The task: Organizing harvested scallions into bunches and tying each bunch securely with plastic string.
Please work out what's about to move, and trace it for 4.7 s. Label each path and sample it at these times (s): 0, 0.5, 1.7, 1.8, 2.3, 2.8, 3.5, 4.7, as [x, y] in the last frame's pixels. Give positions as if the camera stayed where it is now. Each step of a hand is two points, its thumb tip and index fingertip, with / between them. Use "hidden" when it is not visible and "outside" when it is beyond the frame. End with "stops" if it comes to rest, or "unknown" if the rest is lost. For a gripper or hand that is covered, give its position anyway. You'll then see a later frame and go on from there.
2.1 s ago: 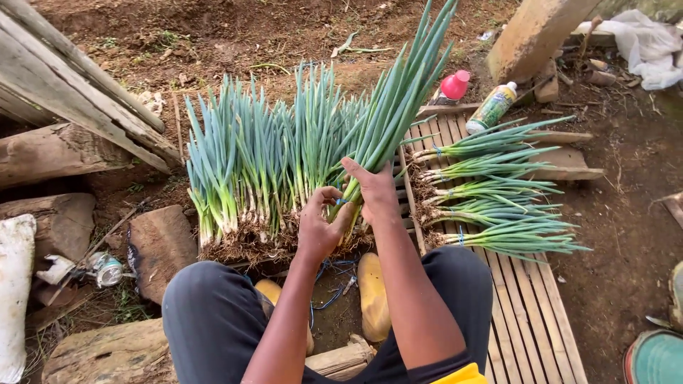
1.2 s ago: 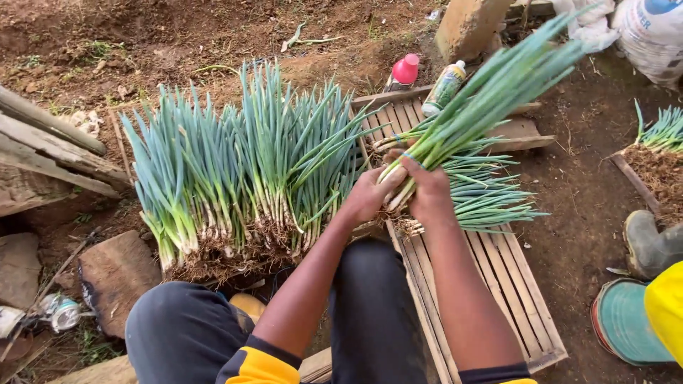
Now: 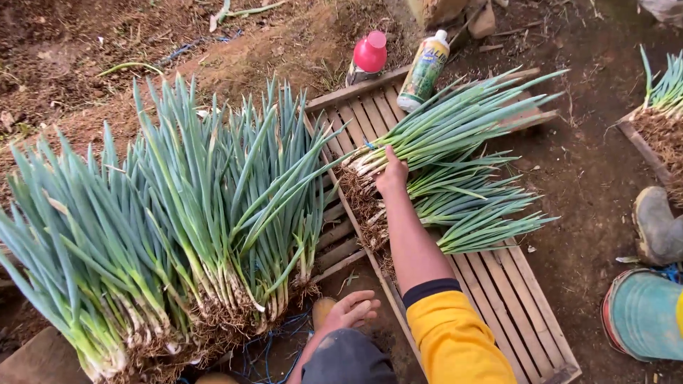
scallion bunch tied with blue string: [438, 130] [439, 124] [386, 201] stops
left hand: [366, 304]/[371, 295] [369, 301]/[370, 290] [269, 310]/[273, 306] [220, 324]/[225, 323] [153, 353]/[148, 345] [254, 346]/[238, 336] [267, 342]/[265, 337] [249, 340]/[259, 340]
right hand: [390, 146]/[390, 153] [402, 141]/[396, 144] [407, 204]/[411, 240] [392, 181]/[395, 230] [176, 282]/[189, 283] [228, 261]/[241, 258] [211, 253]/[227, 261] [214, 247]/[218, 249]

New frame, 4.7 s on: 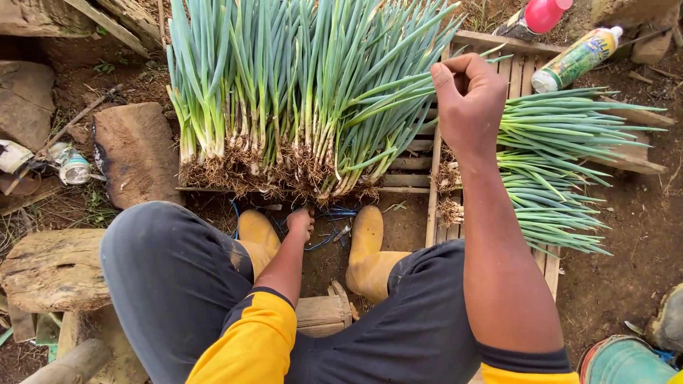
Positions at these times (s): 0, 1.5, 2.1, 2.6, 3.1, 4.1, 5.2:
blue plastic string: hidden [324, 112] [314, 113] [366, 95] [465, 9] [386, 97] [415, 140]
untied scallion bunch: hidden hidden hidden hidden hidden [291, 33] outside
left hand: [305, 210]/[314, 214] [229, 104]/[238, 111] [305, 120]/[312, 124] [328, 142]/[334, 142] [295, 137]/[287, 137] [303, 106]/[294, 116] [315, 160]/[297, 145]
right hand: [438, 68]/[436, 73] [414, 91]/[407, 99] [327, 75]/[315, 86] [406, 14]/[389, 20] [455, 28]/[443, 25] [378, 97]/[378, 109] [417, 52]/[414, 66]

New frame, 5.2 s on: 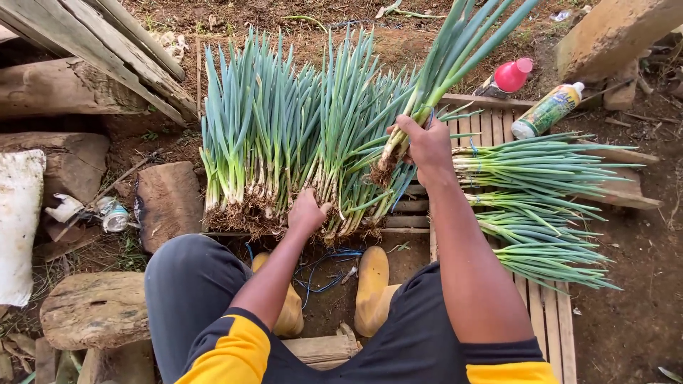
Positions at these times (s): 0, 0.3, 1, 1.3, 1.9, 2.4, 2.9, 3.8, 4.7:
blue plastic string: [407, 179] [411, 180] [393, 137] [365, 144] [358, 142] [346, 144] hidden hidden hidden
untied scallion bunch: [438, 75] [440, 71] [401, 80] [355, 82] [342, 87] [330, 96] [310, 107] [326, 96] [401, 170]
left hand: [327, 203]/[312, 191] [332, 206]/[318, 195] [315, 157]/[319, 150] [329, 176]/[329, 169] [330, 184]/[319, 162] [325, 155]/[322, 154] [319, 149]/[301, 155] [315, 170]/[302, 152] [345, 241]/[342, 220]
right hand: [402, 114]/[401, 125] [401, 115]/[401, 124] [368, 140]/[374, 147] [340, 148]/[346, 156] [341, 140]/[343, 152] [312, 151]/[326, 155] [321, 156]/[324, 146] [331, 170]/[341, 150] [456, 93]/[471, 106]

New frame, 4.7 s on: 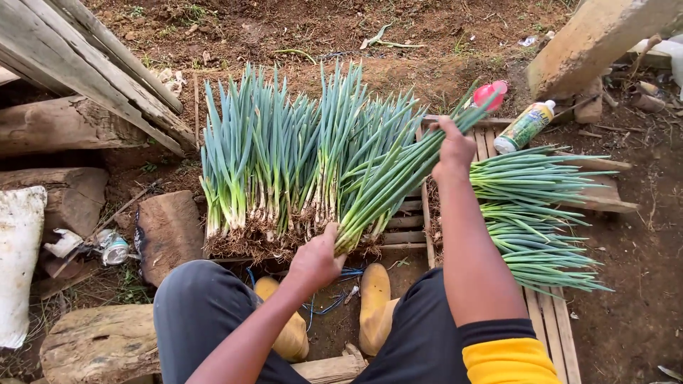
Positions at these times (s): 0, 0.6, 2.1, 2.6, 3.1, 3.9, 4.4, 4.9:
blue plastic string: hidden hidden hidden hidden hidden [355, 242] [355, 241] [326, 186]
untied scallion bunch: [390, 183] [297, 117] [235, 99] [232, 104] [239, 110] [245, 119] [210, 105] [207, 113]
left hand: [342, 255]/[337, 235] [318, 171]/[312, 167] [282, 162]/[277, 154] [278, 157]/[273, 151] [281, 156]/[276, 152] [284, 157]/[282, 157] [275, 153]/[267, 148] [275, 153]/[269, 146]
right hand: [433, 111]/[448, 122] [343, 175]/[338, 177] [307, 234]/[314, 238] [300, 223]/[309, 205] [302, 221]/[308, 223] [310, 216]/[320, 222] [315, 210]/[316, 199] [326, 202]/[325, 191]

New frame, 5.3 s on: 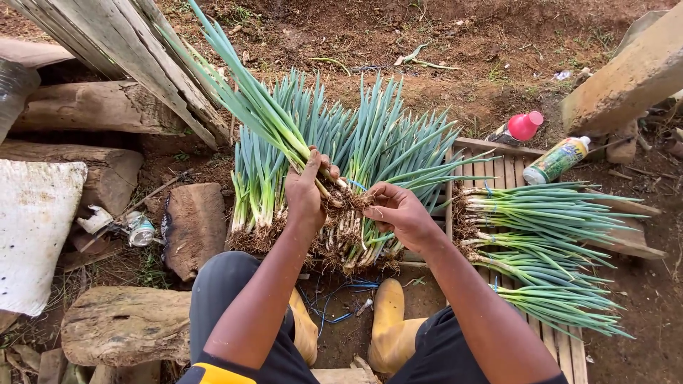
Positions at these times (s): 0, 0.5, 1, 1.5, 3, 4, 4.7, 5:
blue plastic string: [368, 194] [404, 228] [475, 144] [460, 164] [479, 238] [458, 183] [499, 164] [516, 156]
untied scallion bunch: [269, 119] [288, 96] [321, 126] [336, 161] [337, 162] [348, 182] [356, 187] [354, 188]
left hand: [312, 154]/[310, 151] [323, 156]/[316, 152] [267, 184]/[262, 167] [259, 197]/[262, 174] [261, 195]/[264, 175] [267, 195]/[273, 181] stops
right hand: [364, 212]/[366, 201] [420, 216]/[417, 217] [492, 155]/[494, 151] [454, 166]/[456, 158] [507, 215]/[503, 222] [468, 173]/[472, 165] [481, 168]/[478, 165] [535, 158]/[531, 155]

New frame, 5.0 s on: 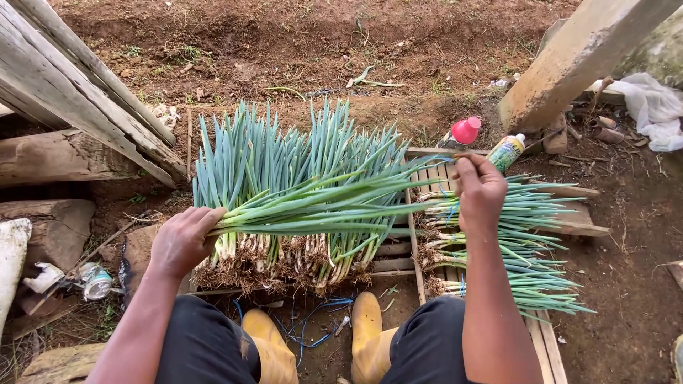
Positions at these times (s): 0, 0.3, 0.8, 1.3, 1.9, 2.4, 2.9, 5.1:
blue plastic string: [444, 160] [398, 194] [376, 205] [378, 192] [380, 178] hidden hidden hidden
untied scallion bunch: [307, 208] [313, 221] [316, 225] [317, 222] [321, 226] [327, 235] [329, 243] [249, 150]
left hand: [219, 227]/[226, 211] [226, 227]/[234, 216] [229, 228]/[237, 216] [232, 226]/[243, 215] [230, 225]/[242, 216] [235, 226]/[245, 218] [242, 229]/[252, 221] [249, 204]/[267, 208]
right hand: [460, 160]/[457, 158] [410, 192]/[403, 188] [383, 213]/[381, 205] [388, 189]/[383, 186] [408, 171]/[405, 167] [413, 163]/[410, 163] [354, 227]/[352, 220] unknown

